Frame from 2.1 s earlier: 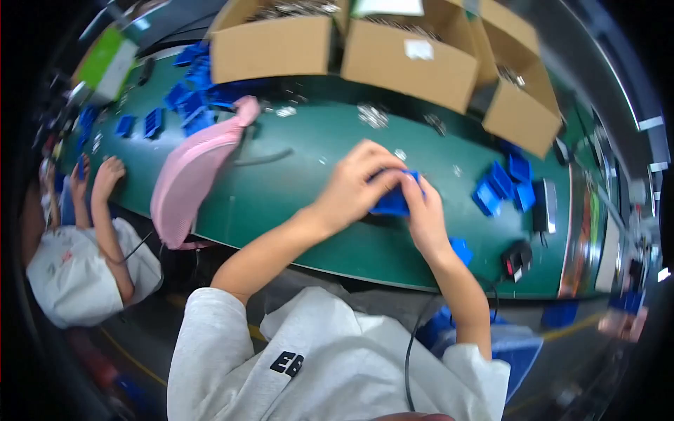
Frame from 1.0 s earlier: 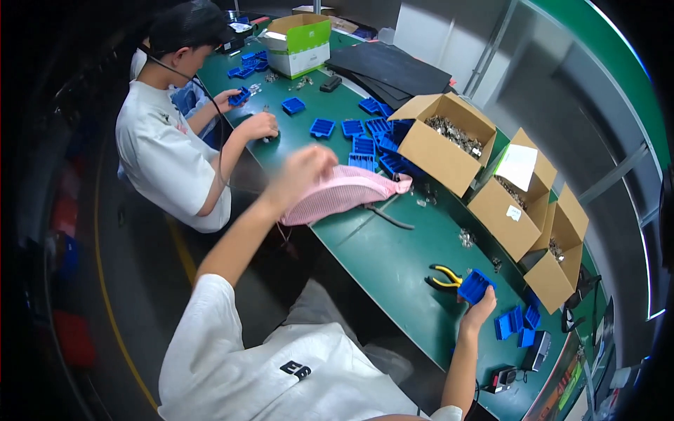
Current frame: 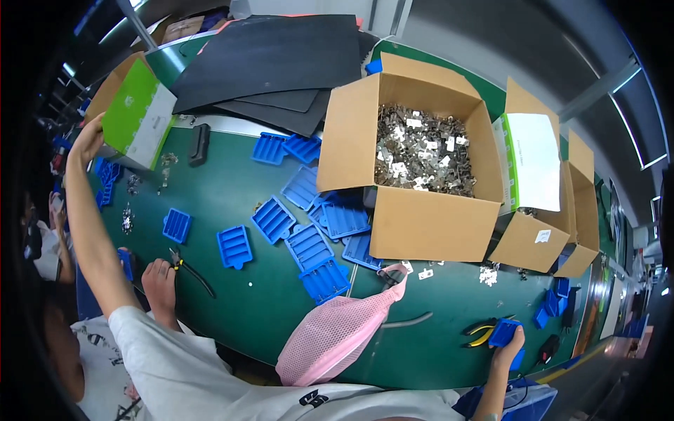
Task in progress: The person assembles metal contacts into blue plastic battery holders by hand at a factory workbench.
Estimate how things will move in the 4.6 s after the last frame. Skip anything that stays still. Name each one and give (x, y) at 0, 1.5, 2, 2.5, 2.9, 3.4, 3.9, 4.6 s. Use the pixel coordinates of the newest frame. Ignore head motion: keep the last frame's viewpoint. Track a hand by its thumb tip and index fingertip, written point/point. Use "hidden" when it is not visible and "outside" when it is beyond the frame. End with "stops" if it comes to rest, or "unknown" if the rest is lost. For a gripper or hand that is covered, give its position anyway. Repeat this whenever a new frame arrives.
blue plastic battery holder: (503, 334) (508, 338) (505, 327) (510, 311) (506, 304) (501, 314) (517, 308) (515, 308)
metal spring contact plate: hidden hidden hidden hidden (432, 341) (431, 336) (501, 320) (498, 319)
left hand: (109, 120)/(116, 110) (152, 34)/(160, 31) (183, 55)/(198, 44) (445, 347)/(454, 341) (414, 346)/(422, 340) (425, 339)/(424, 334) (492, 319)/(501, 317) (491, 323)/(495, 315)
right hand: (522, 325)/(510, 323) (525, 331)/(516, 326) (525, 318)/(509, 313) (530, 305)/(511, 306) (521, 306)/(504, 301) (512, 319)/(497, 311) (525, 310)/(505, 304) (521, 314)/(506, 308)

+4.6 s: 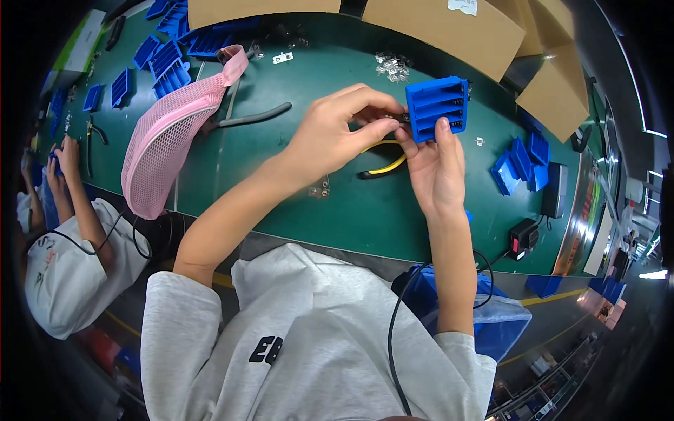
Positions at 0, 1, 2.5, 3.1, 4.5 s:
blue plastic battery holder: (437, 108) (398, 134) (392, 146) (398, 151) (412, 200)
left hand: (390, 123)/(397, 111) (380, 109)/(383, 104) (393, 123)/(395, 114) (396, 142)/(401, 120) (408, 218)/(415, 177)
right hand: (451, 118)/(423, 109) (466, 132)/(380, 116) (437, 125)/(373, 125) (426, 132)/(390, 130) (391, 212)/(416, 181)

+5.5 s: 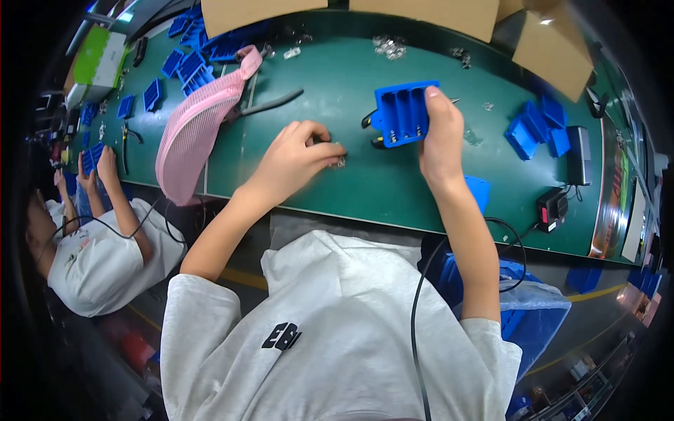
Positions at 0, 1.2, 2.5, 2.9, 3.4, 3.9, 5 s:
blue plastic battery holder: (405, 114) (393, 100) (399, 102) (413, 127) (412, 133) (397, 100) (409, 84)
metal spring contact plate: hidden (415, 85) (421, 98) hidden hidden hidden hidden
metal spring contact plate: (341, 158) (385, 75) (392, 92) hidden hidden hidden hidden
left hand: (331, 162)/(339, 153) (373, 73)/(378, 66) (377, 76)/(386, 82) (393, 132)/(397, 102) (398, 133)/(399, 108) (375, 68)/(385, 66) (393, 96)/(400, 64)
right hand: (429, 86)/(419, 108) (409, 91)/(395, 90) (403, 104)/(406, 88) (386, 135)/(413, 113) (385, 136)/(413, 119) (420, 83)/(397, 94) (412, 100)/(436, 66)

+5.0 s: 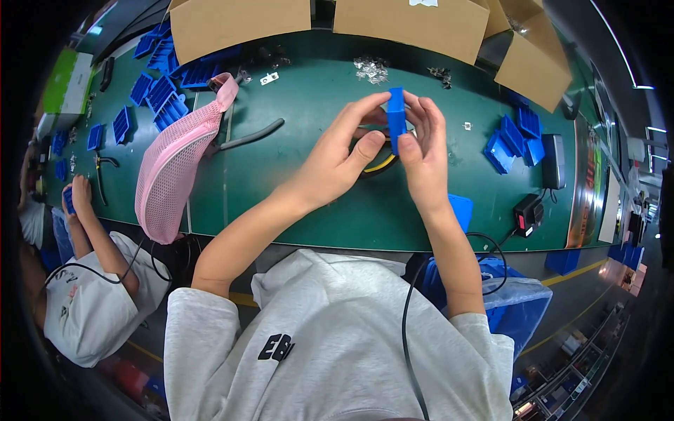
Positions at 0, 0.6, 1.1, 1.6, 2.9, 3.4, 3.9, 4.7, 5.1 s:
blue plastic battery holder: (397, 119) (456, 122) (478, 128) (464, 129) (460, 135) (453, 142) (451, 137) (446, 120) (446, 121)
yellow and black needle-nose pliers: (377, 160) (390, 145) (371, 136) (386, 159) (382, 162) (371, 160) (372, 159) (373, 163) (382, 173)
left hand: (384, 135)/(386, 96) (384, 164)/(383, 132) (370, 160)/(377, 145) (384, 182)/(389, 168) (379, 181)/(379, 168) (390, 168)/(371, 180) (386, 163)/(363, 183) (378, 181)/(378, 176) (383, 193)/(388, 177)
right hand: (401, 138)/(421, 95) (505, 120)/(442, 90) (509, 153)/(485, 103) (490, 148)/(466, 105) (469, 154)/(459, 119) (439, 162)/(449, 129) (453, 151)/(450, 127) (455, 134)/(445, 115) (457, 134)/(447, 115)

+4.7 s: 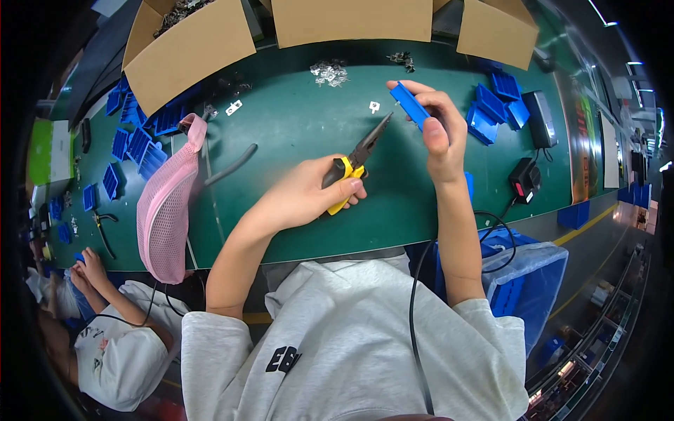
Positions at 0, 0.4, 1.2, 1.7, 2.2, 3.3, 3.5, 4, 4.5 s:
blue plastic battery holder: (412, 107) (411, 108) (415, 116) (419, 120) (416, 113) (380, 161) (382, 164) (357, 112) (418, 106)
yellow and black needle-nose pliers: (351, 166) (362, 175) (362, 174) (365, 179) (364, 179) (335, 148) (339, 157) (321, 152) (315, 132)
left hand: (359, 184)/(360, 178) (366, 195)/(370, 177) (368, 194)/(370, 182) (381, 194)/(365, 196) (378, 196)/(363, 193) (357, 161)/(358, 157) (361, 170)/(360, 169) (322, 131)/(340, 148) (338, 135)/(339, 118)
right hand: (422, 120)/(411, 101) (424, 119)/(413, 101) (408, 128)/(414, 105) (410, 135)/(413, 113) (423, 128)/(422, 109) (407, 108)/(374, 112) (405, 108)/(370, 116) (397, 125)/(352, 114) (406, 106)/(407, 90)

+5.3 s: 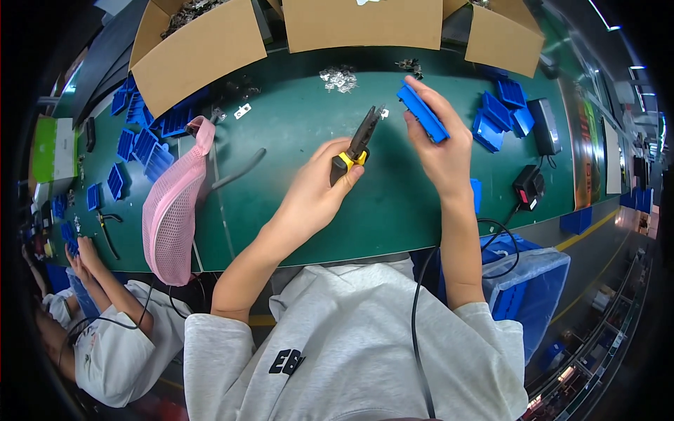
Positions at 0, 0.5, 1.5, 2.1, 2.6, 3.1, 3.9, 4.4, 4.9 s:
blue plastic battery holder: (422, 113) (424, 120) (418, 124) (417, 124) hidden hidden (407, 120) stops
yellow and black needle-nose pliers: (352, 156) (346, 150) (345, 152) (342, 150) (340, 150) (341, 149) (337, 155) stops
left hand: (363, 167)/(355, 149) (347, 162)/(342, 136) (346, 164)/(341, 139) (346, 163)/(340, 139) (343, 162)/(339, 136) (342, 161)/(339, 137) (356, 166)/(336, 148) (348, 153)/(340, 155) (348, 151)/(339, 151)

